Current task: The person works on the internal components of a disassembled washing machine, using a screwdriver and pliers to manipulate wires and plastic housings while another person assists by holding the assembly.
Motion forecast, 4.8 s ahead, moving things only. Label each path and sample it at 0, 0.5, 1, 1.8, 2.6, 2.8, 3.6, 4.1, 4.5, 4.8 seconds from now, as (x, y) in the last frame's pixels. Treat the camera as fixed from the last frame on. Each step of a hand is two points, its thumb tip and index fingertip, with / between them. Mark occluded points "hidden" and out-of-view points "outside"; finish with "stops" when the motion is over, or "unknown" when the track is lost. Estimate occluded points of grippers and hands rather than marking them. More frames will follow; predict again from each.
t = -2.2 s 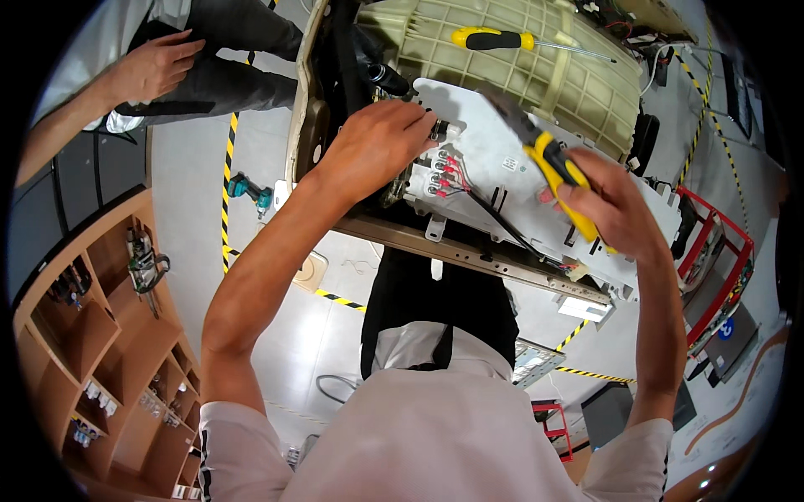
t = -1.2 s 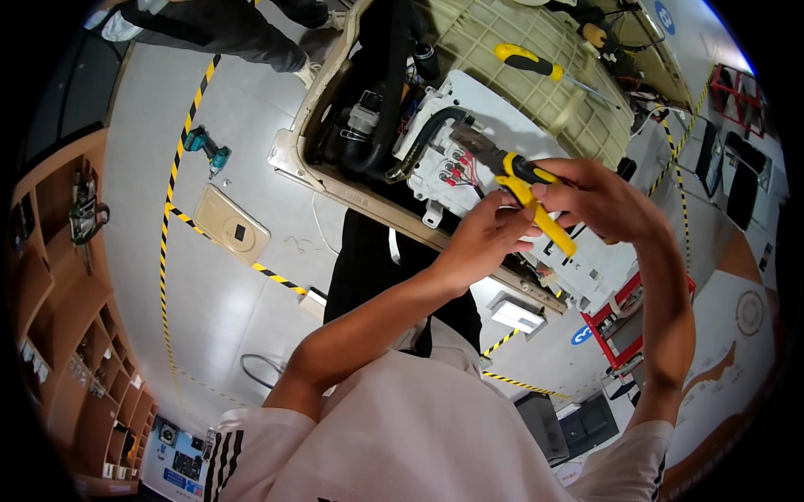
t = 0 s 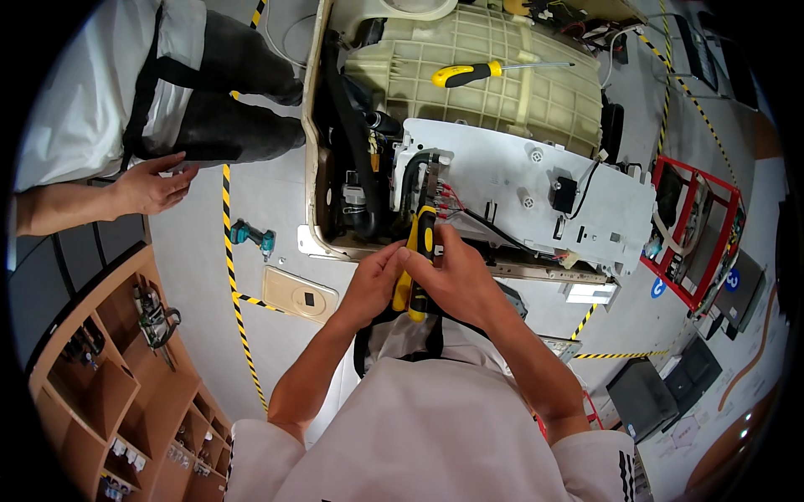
yellow and black pliers: (421, 232) (421, 233) (411, 227) (402, 222) (402, 220) (401, 220) (405, 225) stops
left hand: (400, 249)/(410, 243) (387, 234)/(424, 246) (419, 291)/(411, 264) (422, 286)/(403, 262) (419, 296)/(416, 296) (414, 301)/(417, 294) (426, 299)/(425, 296) (409, 153)/(412, 131) (391, 155)/(396, 139) (392, 159)/(392, 143)
right hand: (404, 252)/(428, 244) (399, 260)/(423, 241) (386, 254)/(421, 226) (379, 251)/(401, 234) (379, 240)/(388, 234) (382, 240)/(391, 234) (392, 246)/(401, 236) stops

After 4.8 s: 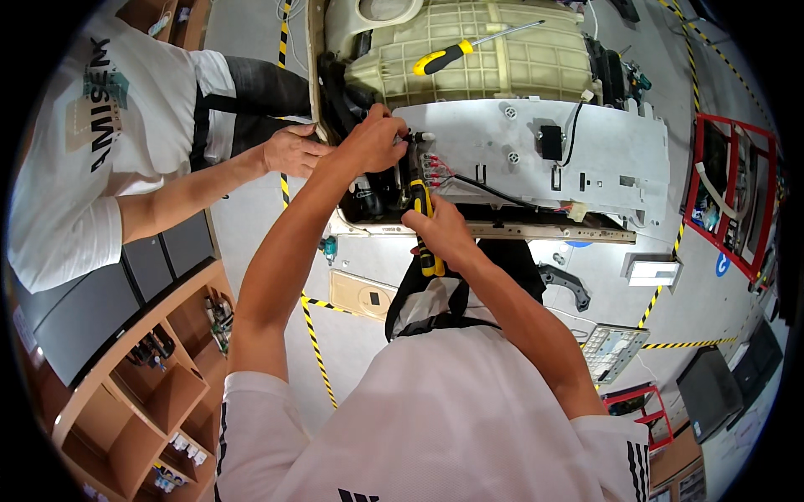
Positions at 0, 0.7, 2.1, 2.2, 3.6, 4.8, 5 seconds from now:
yellow and black pliers: (421, 201) (424, 199) (438, 189) (437, 188) (402, 202) (412, 198) (417, 200)
left hand: (401, 147)/(401, 133) (400, 143)/(399, 133) (406, 119)/(408, 107) (407, 119)/(408, 109) (387, 242)/(391, 243) (405, 248)/(406, 256) (379, 196)/(382, 217)
right hand: (407, 218)/(415, 213) (410, 216)/(419, 215) (423, 204)/(439, 210) (422, 203)/(438, 210) (377, 206)/(414, 211) (387, 220)/(421, 216) (396, 221)/(423, 214)

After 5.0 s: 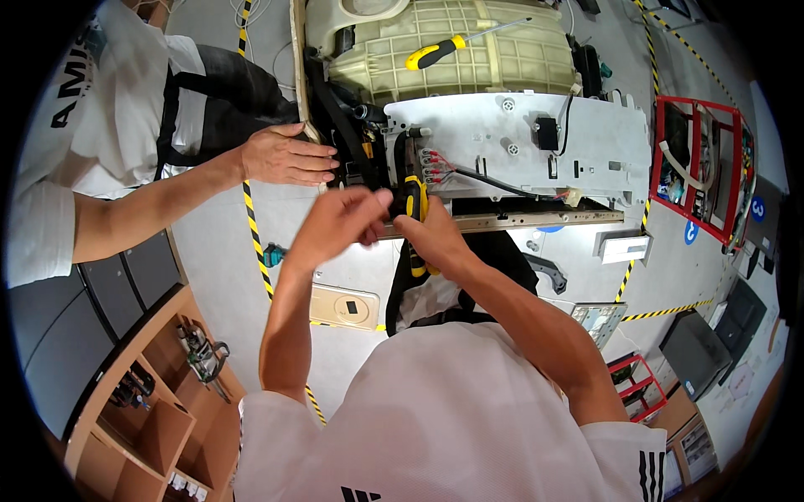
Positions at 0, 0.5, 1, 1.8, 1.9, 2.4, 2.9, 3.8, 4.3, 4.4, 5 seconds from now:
yellow and black pliers: (413, 198) (423, 197) (428, 195) (429, 192) (432, 191) (431, 190) (430, 189) (427, 188) (426, 186) (426, 194) (524, 105)
left hand: (382, 196)/(383, 218) (389, 141)/(403, 124) (399, 136)/(404, 125) (407, 141)/(399, 123) (408, 143)/(395, 126) (382, 150)/(388, 111) (390, 151)/(385, 98) (385, 144)/(391, 100) (394, 136)/(391, 98) (397, 136)/(393, 96) (399, 153)/(400, 126)
right hand: (396, 222)/(418, 212) (409, 220)/(424, 212) (418, 221)/(431, 216) (418, 223)/(433, 218) (418, 214)/(438, 224) (417, 216)/(430, 217) (420, 212)/(435, 217) (416, 215)/(427, 216) (406, 205)/(419, 215) (402, 217)/(418, 221) (528, 145)/(531, 99)

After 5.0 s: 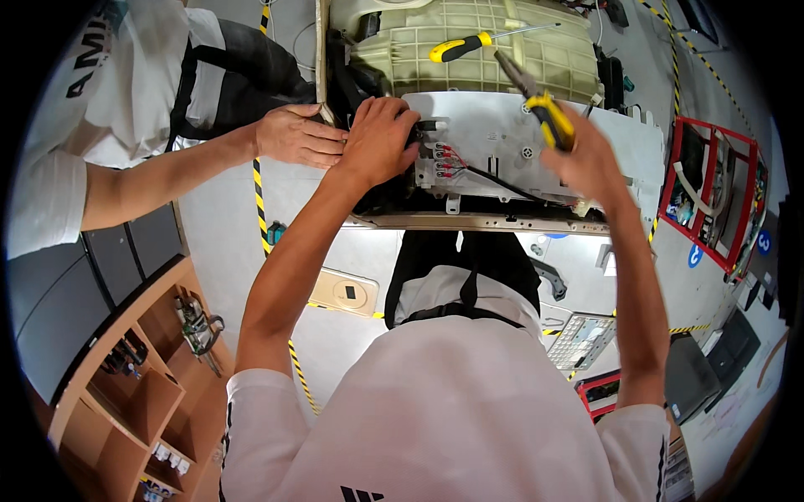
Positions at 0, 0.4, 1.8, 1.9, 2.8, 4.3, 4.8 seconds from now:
yellow and black pliers: (543, 109) (524, 69) (537, 61) stops
left hand: (412, 144)/(416, 117) (416, 138)/(412, 114) (418, 139)/(403, 116) (419, 139)/(396, 107) (423, 139)/(410, 105) (442, 131)/(413, 94) (459, 176)/(440, 148)
right hand: (543, 150)/(551, 104) (561, 86)/(529, 50) (448, 119)/(482, 97) (450, 120)/(484, 95) unknown

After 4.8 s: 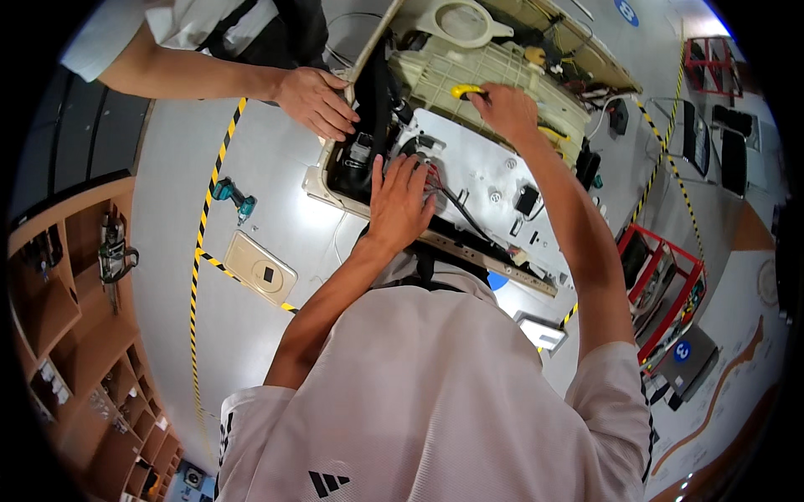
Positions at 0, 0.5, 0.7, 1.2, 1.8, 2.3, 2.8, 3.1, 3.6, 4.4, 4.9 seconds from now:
yellow and black screwdriver: hidden (583, 152) (583, 152) (583, 152) (583, 152) (583, 152) (583, 152) (582, 154) (566, 163) (565, 166) (571, 175)
left hand: (429, 196)/(425, 166) (402, 191)/(410, 161) (395, 185)/(400, 151) (399, 180)/(405, 150) (379, 174)/(359, 160) (450, 270)/(419, 273) (451, 262)/(421, 270) (449, 268)/(418, 276) (451, 287)/(417, 297) (446, 298)/(408, 307) (457, 301)/(421, 293)
right hand: (464, 99)/(477, 96) (641, 250)/(638, 239) (576, 318)/(572, 311) (396, 337)/(393, 335) (576, 259)/(572, 257) (563, 169)/(566, 166) (559, 160)/(561, 161) (562, 161)/(568, 160) (548, 177)/(548, 172) (546, 176)/(546, 176) (558, 182)/(554, 182)

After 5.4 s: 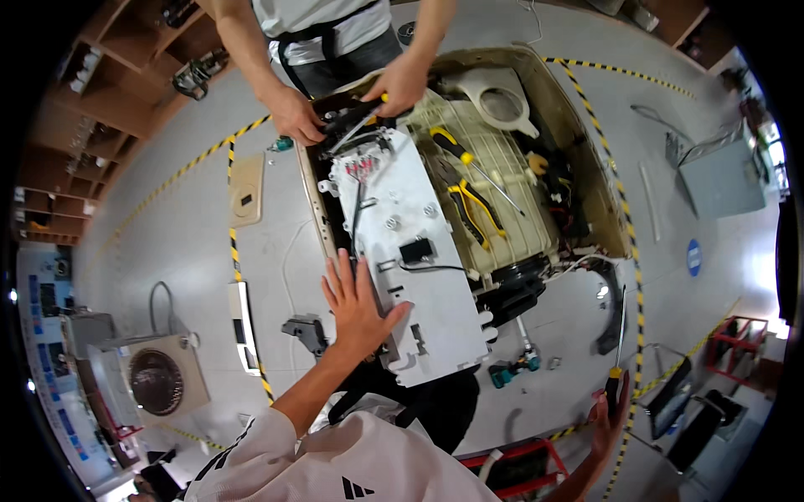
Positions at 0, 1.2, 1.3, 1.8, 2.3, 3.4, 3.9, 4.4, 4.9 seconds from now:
yellow and black screwdriver: (616, 370) (425, 132) (416, 122) (396, 94) (391, 102) (336, 117) (399, 153) (410, 136) (368, 111)
left hand: (403, 304)/(360, 260) (420, 283)/(419, 245) (418, 286)/(418, 248) (422, 287)/(427, 243) (424, 288)/(426, 246) (425, 287)/(431, 246) stops
right hand: (604, 398)/(618, 377) (439, 132)/(444, 123) (432, 120)/(432, 107) (401, 82)/(398, 77) (392, 82)/(390, 81) (345, 97)/(348, 94) (404, 157)/(396, 138) (419, 140)/(410, 124) (376, 100)/(377, 93)

